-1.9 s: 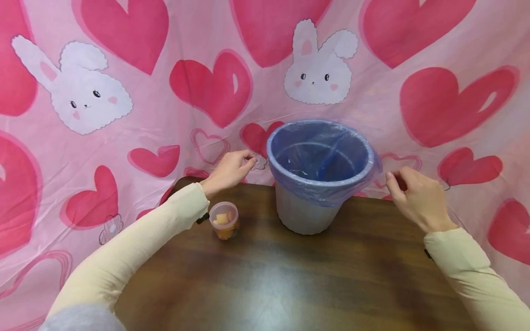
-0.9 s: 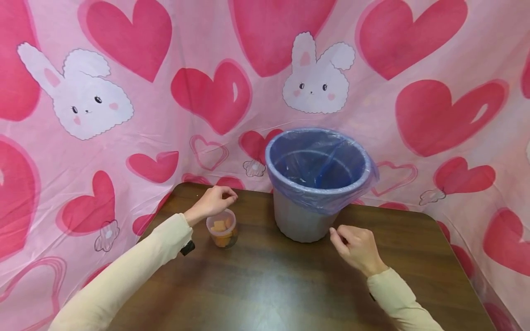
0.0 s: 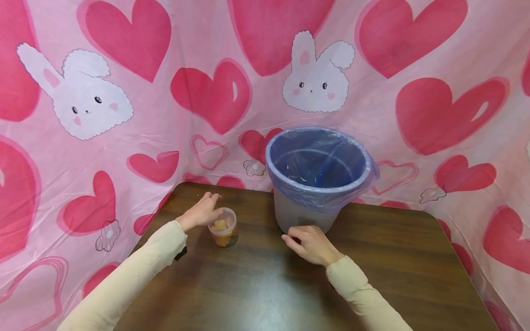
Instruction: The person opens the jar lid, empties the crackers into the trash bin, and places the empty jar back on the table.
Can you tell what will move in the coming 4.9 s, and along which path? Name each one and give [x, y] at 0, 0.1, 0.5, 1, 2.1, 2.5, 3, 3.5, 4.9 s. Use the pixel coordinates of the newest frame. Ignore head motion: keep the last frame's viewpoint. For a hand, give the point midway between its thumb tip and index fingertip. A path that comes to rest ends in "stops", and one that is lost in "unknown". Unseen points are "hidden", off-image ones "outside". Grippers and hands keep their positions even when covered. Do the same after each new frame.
left hand: [221, 206] [221, 207] [222, 210] [224, 215] [223, 218] stops
right hand: [290, 244] [287, 243] [271, 239] [255, 231] [234, 222] [232, 219] [229, 221] [229, 222] [231, 225]

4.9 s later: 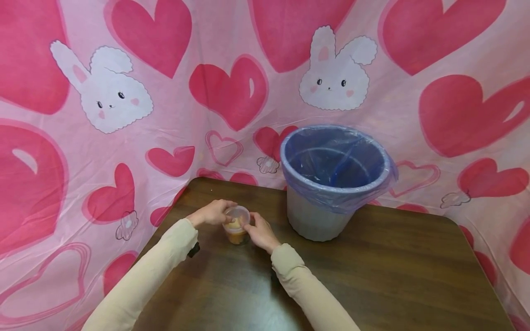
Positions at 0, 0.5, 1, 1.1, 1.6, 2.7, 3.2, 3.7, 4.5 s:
clear plastic lidded jar of crackers: [237, 225] [239, 227] [240, 229] [241, 230] [244, 231] [246, 233] [246, 234] [250, 234] [253, 236]
left hand: [234, 214] [235, 217] [237, 219] [237, 219] [240, 220] [239, 224] [240, 223] [243, 225] [246, 227]
right hand: [244, 221] [247, 223] [250, 224] [250, 225] [253, 226] [256, 227] [256, 228] [259, 230] [261, 228]

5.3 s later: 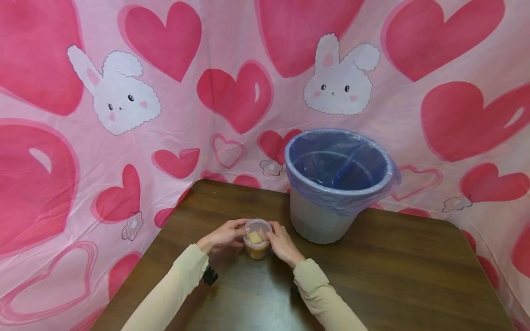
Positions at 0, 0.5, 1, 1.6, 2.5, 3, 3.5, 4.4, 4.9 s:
clear plastic lidded jar of crackers: [258, 239] [258, 239] [264, 241] [269, 244] [277, 249] [283, 251] [287, 254] [297, 259] [303, 262]
left hand: [251, 228] [252, 229] [258, 231] [263, 234] [270, 237] [274, 239] [278, 242] [288, 248] [294, 252]
right hand: [265, 231] [267, 231] [273, 232] [277, 235] [285, 240] [290, 241] [295, 244] [305, 248] [310, 251]

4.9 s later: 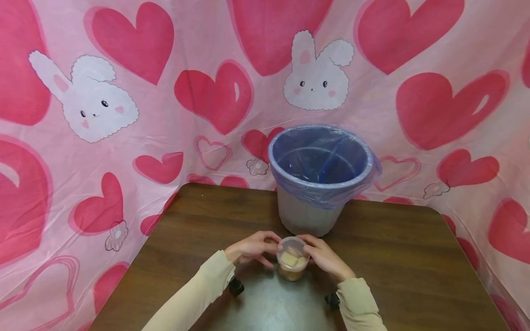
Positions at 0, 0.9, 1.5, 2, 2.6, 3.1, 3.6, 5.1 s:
clear plastic lidded jar of crackers: [292, 258] [304, 264] [307, 268] stops
left hand: [283, 249] [292, 257] [296, 263] [296, 262] [296, 263] [296, 262] [296, 262] [311, 268]
right hand: [299, 246] [311, 253] [315, 257] [315, 257] [315, 256] [315, 256] [315, 256] [314, 272]

